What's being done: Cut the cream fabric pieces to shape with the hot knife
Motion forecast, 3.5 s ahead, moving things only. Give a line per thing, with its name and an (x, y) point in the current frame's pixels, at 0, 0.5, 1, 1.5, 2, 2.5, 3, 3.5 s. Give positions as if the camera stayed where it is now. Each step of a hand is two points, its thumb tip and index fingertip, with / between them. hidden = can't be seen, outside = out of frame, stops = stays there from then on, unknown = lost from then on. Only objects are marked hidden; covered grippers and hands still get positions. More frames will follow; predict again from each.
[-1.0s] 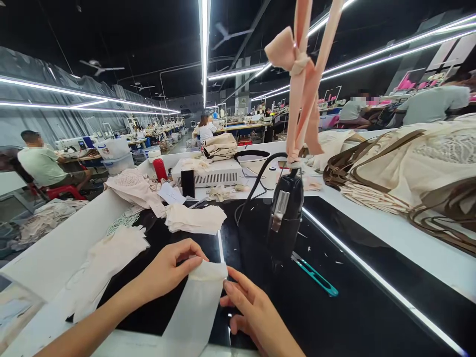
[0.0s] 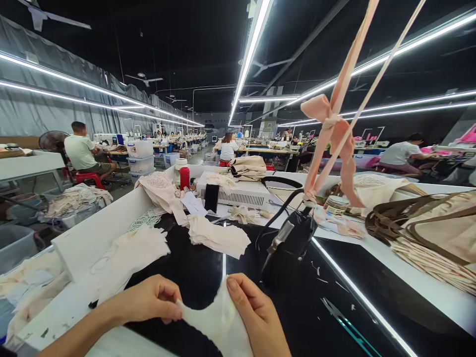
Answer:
cream fabric piece: (222, 321) (224, 318) (208, 304) (203, 303) (203, 307) (212, 233) stops
left hand: (186, 321)/(176, 323) (218, 300)/(216, 302) (210, 266)/(197, 291) (208, 271)/(192, 294) (207, 281)/(189, 299) (202, 220)/(195, 230) (195, 236)/(201, 238) (203, 222)/(210, 221)
right hand: (227, 281)/(223, 303) (215, 273)/(213, 294) (208, 287)/(203, 292) (203, 319)/(201, 323) (203, 317)/(200, 327) (227, 240)/(222, 245) (234, 248)/(221, 240) (241, 257)/(222, 238)

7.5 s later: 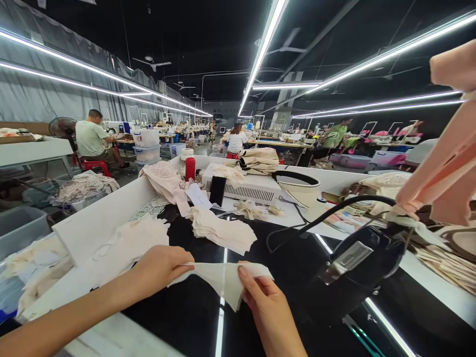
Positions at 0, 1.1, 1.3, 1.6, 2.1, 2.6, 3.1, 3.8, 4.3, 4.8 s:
black hot knife: (356, 260) (356, 260) (361, 267) (352, 262) (334, 264) (332, 265) (330, 267) (343, 264) (331, 267) (330, 267)
cream fabric piece: (225, 279) (221, 337) (225, 346) (225, 349) (218, 353) (216, 353) (214, 355) stops
left hand: (189, 273)/(181, 283) (235, 351)/(241, 349) outside outside (247, 354)/outside outside outside (249, 353)/outside (251, 356)/outside (249, 351)/outside
right hand: (238, 272)/(235, 279) (333, 337)/(335, 306) (325, 297)/(341, 263) (297, 264)/(326, 263) (291, 265)/(307, 246) (293, 267)/(304, 249) (290, 271)/(301, 252) (298, 268)/(308, 253) (289, 271)/(301, 248) (285, 269)/(299, 254)

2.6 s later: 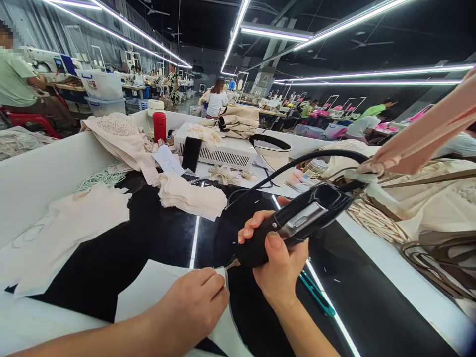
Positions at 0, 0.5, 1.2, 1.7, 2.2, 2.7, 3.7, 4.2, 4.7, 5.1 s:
black hot knife: (296, 222) (294, 224) (308, 221) (296, 224) (294, 224) (288, 226) (367, 271) (354, 276) (345, 274) (364, 296)
cream fabric piece: (184, 299) (182, 302) (182, 303) (182, 303) (181, 304) (179, 305) (167, 279) (164, 277) stops
left hand: (212, 298)/(217, 308) (216, 300)/(223, 298) (213, 296)/(221, 299) (214, 297)/(223, 296) (213, 295)/(222, 296) (213, 297)/(221, 297) (218, 303)/(224, 298) (231, 345)/(230, 322) (227, 344)/(231, 322) (227, 342)/(229, 322)
right hand: (265, 230)/(276, 211) (261, 235)/(273, 214) (271, 233)/(281, 215) (261, 236)/(274, 210) (257, 233)/(272, 217) (254, 235)/(268, 214) (317, 288)/(327, 245) (313, 296)/(324, 251) (302, 293)/(316, 251) (320, 319)/(328, 263)

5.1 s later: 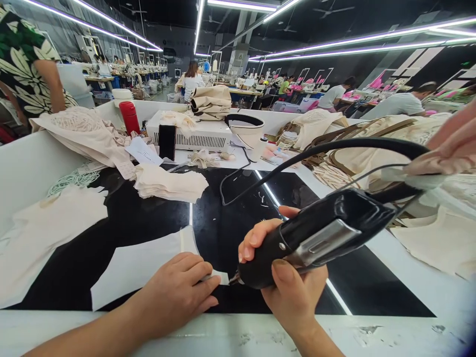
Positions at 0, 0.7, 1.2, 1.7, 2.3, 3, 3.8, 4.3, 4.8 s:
black hot knife: (316, 238) (318, 239) (290, 219) (282, 219) (311, 223) (320, 235) (294, 204) (269, 202) (254, 195)
cream fabric piece: (154, 264) (157, 260) (163, 261) (163, 261) (163, 260) (163, 261) (189, 261) (176, 282) (171, 281)
left hand: (218, 303)/(219, 287) (208, 298)/(210, 288) (213, 297)/(214, 287) (216, 297)/(214, 288) (213, 295)/(213, 288) (213, 295)/(213, 288) (189, 272)/(194, 275) (201, 272)/(206, 258) (194, 282)/(200, 261)
right hand: (275, 261)/(284, 215) (274, 262)/(283, 220) (252, 235)/(265, 202) (245, 231)/(260, 203) (265, 238)/(276, 206) (269, 254)/(280, 215) (257, 217)/(274, 197) (236, 214)/(248, 210) (222, 213)/(235, 202)

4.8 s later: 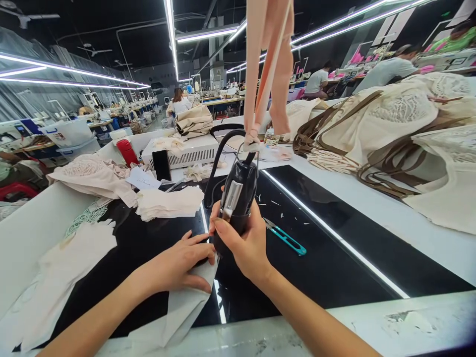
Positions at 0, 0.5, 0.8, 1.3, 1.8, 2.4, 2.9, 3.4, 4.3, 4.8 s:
black hot knife: (237, 198) (233, 207) (233, 216) (233, 221) (237, 208) (247, 216) (268, 231) (238, 201) (213, 192) (218, 193)
cream fabric piece: (186, 302) (186, 303) (185, 304) (185, 306) (195, 296) (192, 294) (196, 297) stops
left hand: (209, 300)/(211, 276) (210, 302)/(215, 273) (209, 301)/(223, 265) (211, 300)/(228, 261) (194, 297)/(199, 294) (186, 269)/(203, 266) (190, 268)/(202, 266) (194, 271)/(203, 269) stops
right hand: (211, 221)/(222, 208) (209, 226)/(219, 217) (207, 236)/(215, 226) (205, 245)/(211, 231) (204, 237)/(220, 212) (218, 242)/(229, 209) (239, 250)/(245, 213) (213, 219)/(227, 190) (195, 212)/(205, 193) (198, 212)/(208, 192)

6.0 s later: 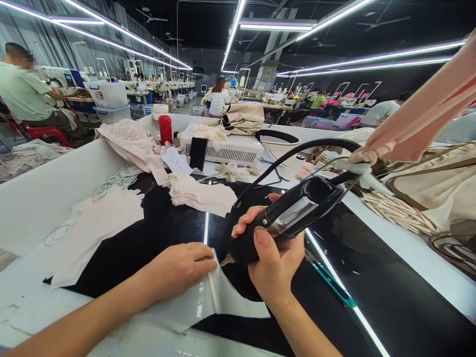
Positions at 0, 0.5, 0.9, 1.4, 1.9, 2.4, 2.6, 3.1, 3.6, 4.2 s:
black hot knife: (289, 216) (289, 217) (297, 223) (285, 224) (293, 232) (343, 260) (343, 266) (313, 249) (296, 240) (298, 226)
cream fabric piece: (199, 297) (198, 295) (200, 293) (196, 292) (197, 290) (193, 279) (191, 279) (191, 279) (190, 279) (189, 288)
left hand: (205, 271)/(214, 276) (207, 271)/(214, 274) (216, 286)/(218, 292) (209, 284)/(219, 289) (210, 286)/(217, 289) (220, 298)/(226, 303) (218, 301)/(225, 305) (216, 302)/(225, 304) (214, 299)/(225, 303) (205, 258)/(198, 253)
right hand: (251, 228)/(271, 205) (253, 226)/(271, 207) (258, 236)/(276, 215) (249, 234)/(262, 227) (255, 241)/(269, 233) (284, 264)/(307, 250) (281, 268)/(309, 257) (263, 255)/(284, 247) (255, 248)/(275, 235) (260, 247)/(286, 216)

